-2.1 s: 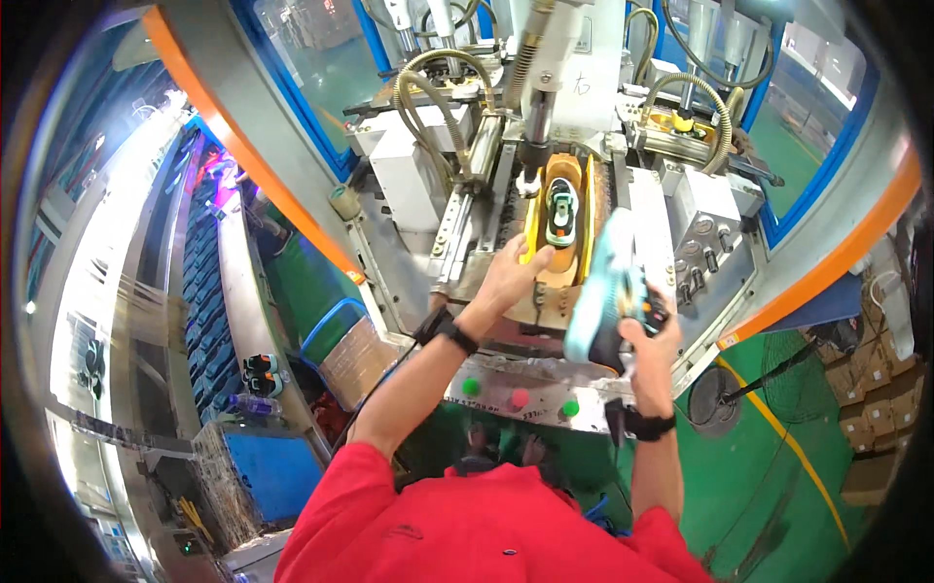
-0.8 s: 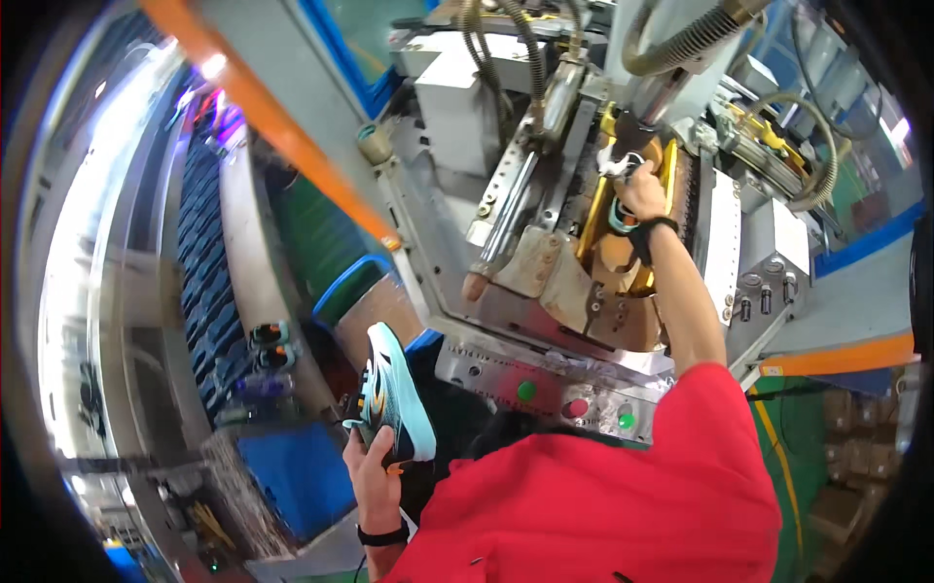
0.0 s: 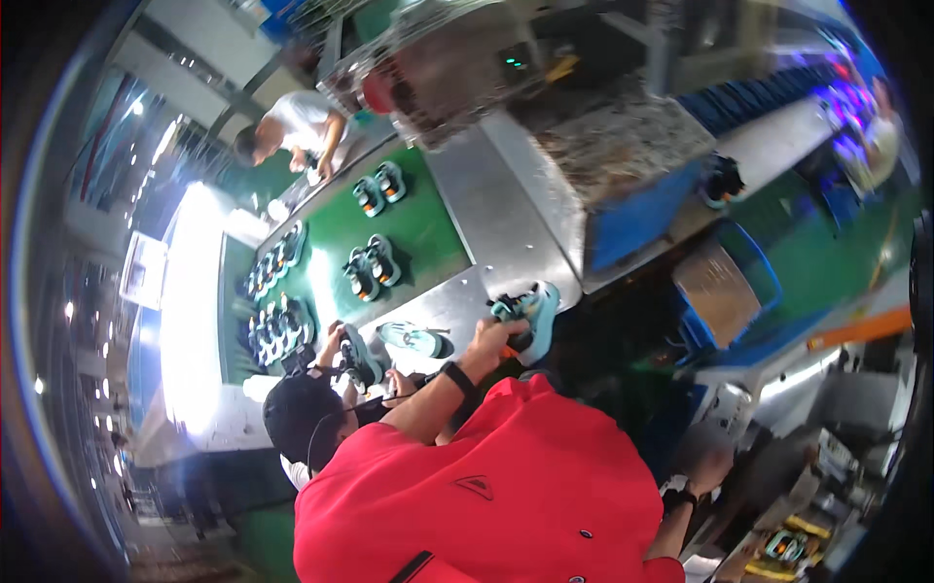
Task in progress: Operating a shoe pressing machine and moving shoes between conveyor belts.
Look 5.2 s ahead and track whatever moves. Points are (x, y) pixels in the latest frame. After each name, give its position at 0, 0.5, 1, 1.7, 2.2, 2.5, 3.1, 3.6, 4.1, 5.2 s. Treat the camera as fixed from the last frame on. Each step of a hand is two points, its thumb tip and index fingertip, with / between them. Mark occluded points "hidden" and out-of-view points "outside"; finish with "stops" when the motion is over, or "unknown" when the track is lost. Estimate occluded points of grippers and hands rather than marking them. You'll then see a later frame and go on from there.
black and mint sneaker: (525, 321) (406, 249) (413, 224) (375, 141) hidden hidden hidden hidden hidden hidden
black and mint sneaker: hidden hidden hidden hidden hidden outside outside outside outside (638, 170)
left hand: (525, 324)/(522, 323) (420, 257)/(407, 262) (427, 235)/(422, 239) (536, 277)/(537, 256) (623, 275)/(627, 264) (580, 231)/(579, 208) outside outside (524, 9)/outside (594, 145)/(578, 101)
right hand: (715, 452)/(722, 447) (735, 366)/(746, 357) (719, 200)/(730, 190) (543, 171)/(538, 154) (529, 296)/(500, 279) (534, 251)/(481, 209) (656, 137)/(660, 131) (654, 145)/(658, 133) (662, 121)/(668, 106) (626, 162)/(657, 128)

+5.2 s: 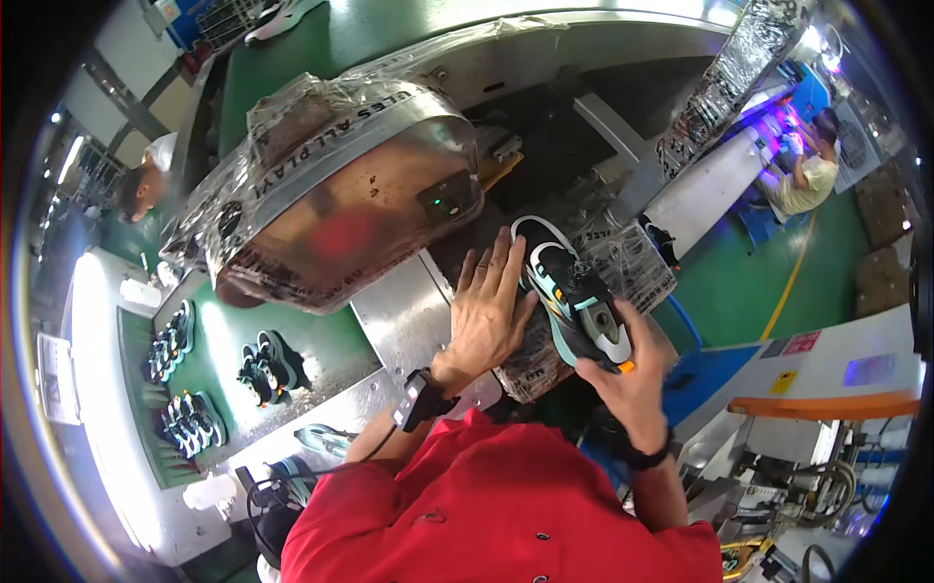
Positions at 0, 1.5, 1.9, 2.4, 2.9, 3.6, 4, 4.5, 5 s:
black and mint sneaker: (572, 296) (546, 275) (544, 275) (552, 273) (557, 283) (595, 248) stops
left hand: (529, 294)/(515, 238) (250, 582)/outside outside (276, 557)/outside (429, 277)/(483, 256) (473, 269)/(507, 246) (502, 304)/(507, 253) (499, 302)/(488, 312) (489, 301)/(479, 309)
right hand: (576, 356)/(617, 295) (551, 300)/(579, 261) (553, 299)/(582, 258) (552, 300)/(578, 255) (566, 308)/(589, 259) (603, 261)/(629, 221) stops

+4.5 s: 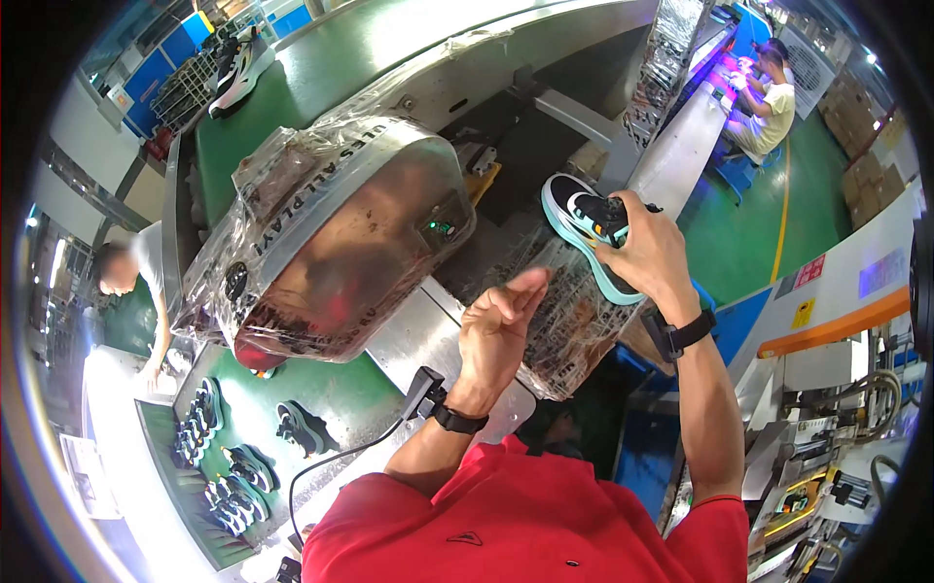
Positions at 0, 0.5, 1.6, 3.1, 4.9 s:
black and mint sneaker: (593, 233) (589, 234) outside (804, 501) hidden
black and mint sneaker: (798, 498) (798, 498) (798, 498) (702, 450) (318, 411)
left hand: (515, 308)/(508, 319) (506, 309)/(498, 318) (800, 496)/(798, 482) (685, 470)/(685, 459) (334, 419)/(320, 420)
right hand: (604, 242)/(618, 202) (601, 242)/(618, 204) outside (772, 493)/(779, 488) unknown

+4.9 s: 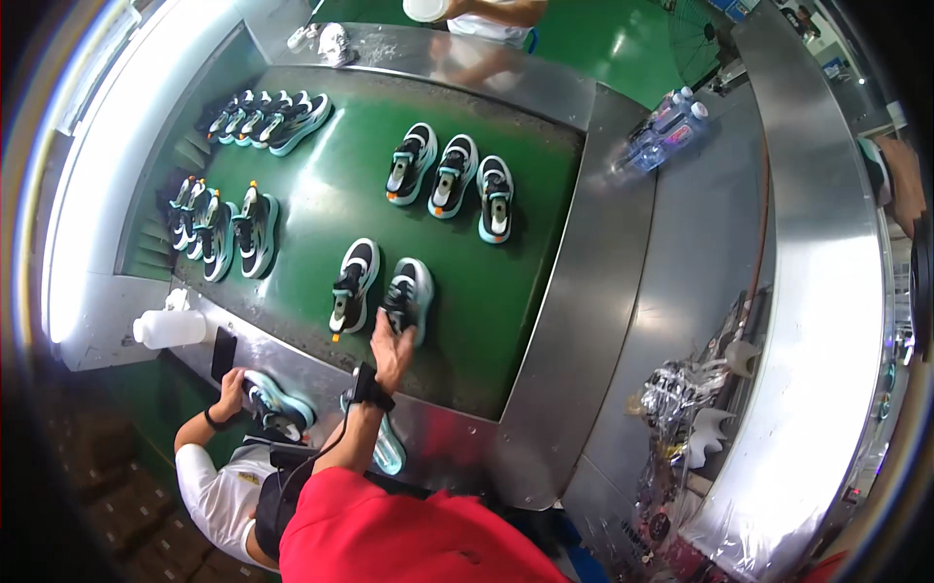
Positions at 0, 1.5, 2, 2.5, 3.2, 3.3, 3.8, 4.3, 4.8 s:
black and mint sneaker: (407, 297) hidden hidden hidden hidden hidden (509, 217) stops
black and mint sneaker: hidden outside outside outside outside outside outside (522, 422) (554, 224)
left hand: (414, 329)/(398, 307) outside outside outside outside outside (509, 582)/(509, 577) (509, 380)/(503, 377) (540, 233)/(524, 222)

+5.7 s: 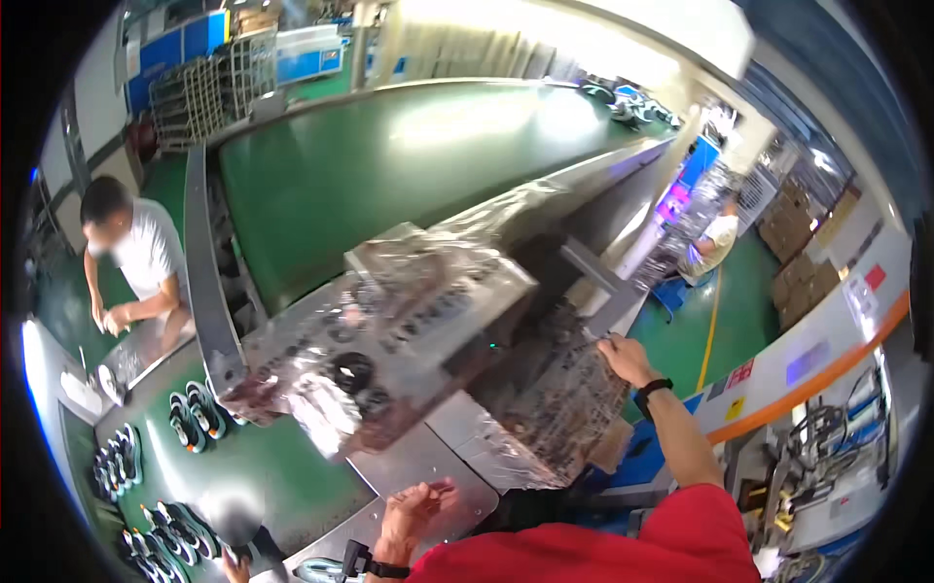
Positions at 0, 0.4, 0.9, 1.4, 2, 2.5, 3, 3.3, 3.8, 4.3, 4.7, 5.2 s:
left hand: (422, 487)/(437, 485) (544, 439)/(537, 416) (555, 423)/(541, 401) (530, 450)/(509, 433) (532, 578)/(526, 576) (550, 582)/(545, 579) outside outside outside outside (462, 248)/(454, 207) (459, 126)/(439, 103)
right hand: (606, 344)/(613, 348) (586, 342)/(593, 348) (588, 345)/(589, 334) (580, 338)/(586, 321) (570, 325)/(579, 311) (561, 384)/(564, 366) (548, 428)/(551, 409) (581, 341)/(582, 322) (585, 342)/(589, 324) (586, 341)/(591, 322) (585, 352)/(594, 333) (575, 361)/(585, 352)

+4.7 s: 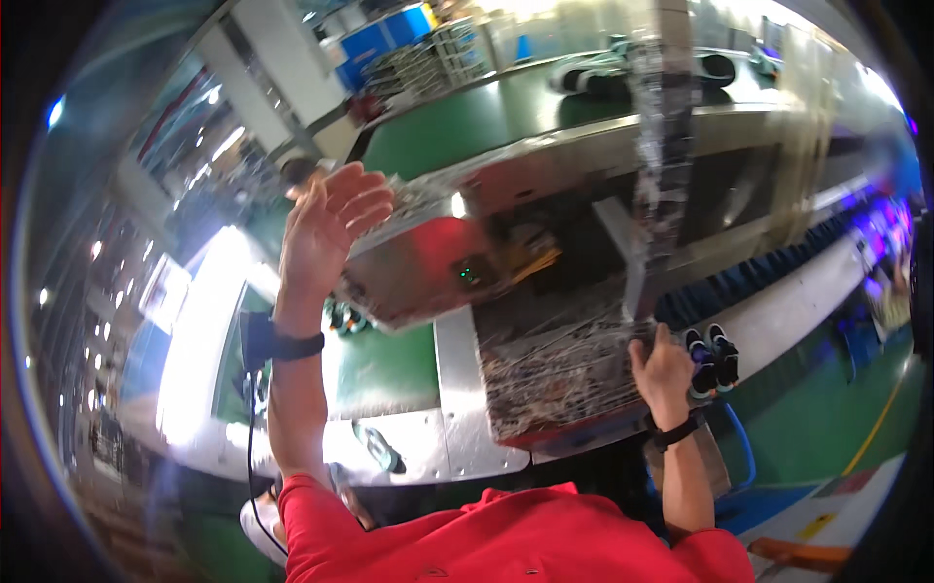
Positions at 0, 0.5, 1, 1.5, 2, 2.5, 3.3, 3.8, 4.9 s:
black and mint sneaker: (591, 77) (591, 77) (543, 105) (545, 309) (560, 385) (565, 356) hidden hidden hidden
left hand: (313, 185)/(363, 167) (521, 101)/(515, 84) (504, 107)/(493, 107) (434, 253)/(450, 260) (538, 358)/(533, 320) (535, 369)/(533, 321) unknown
right hand: (637, 343)/(662, 328) (619, 347)/(645, 345) (626, 340)/(648, 344) (613, 378)/(660, 325) (570, 411)/(602, 352) (574, 384)/(599, 344) unknown

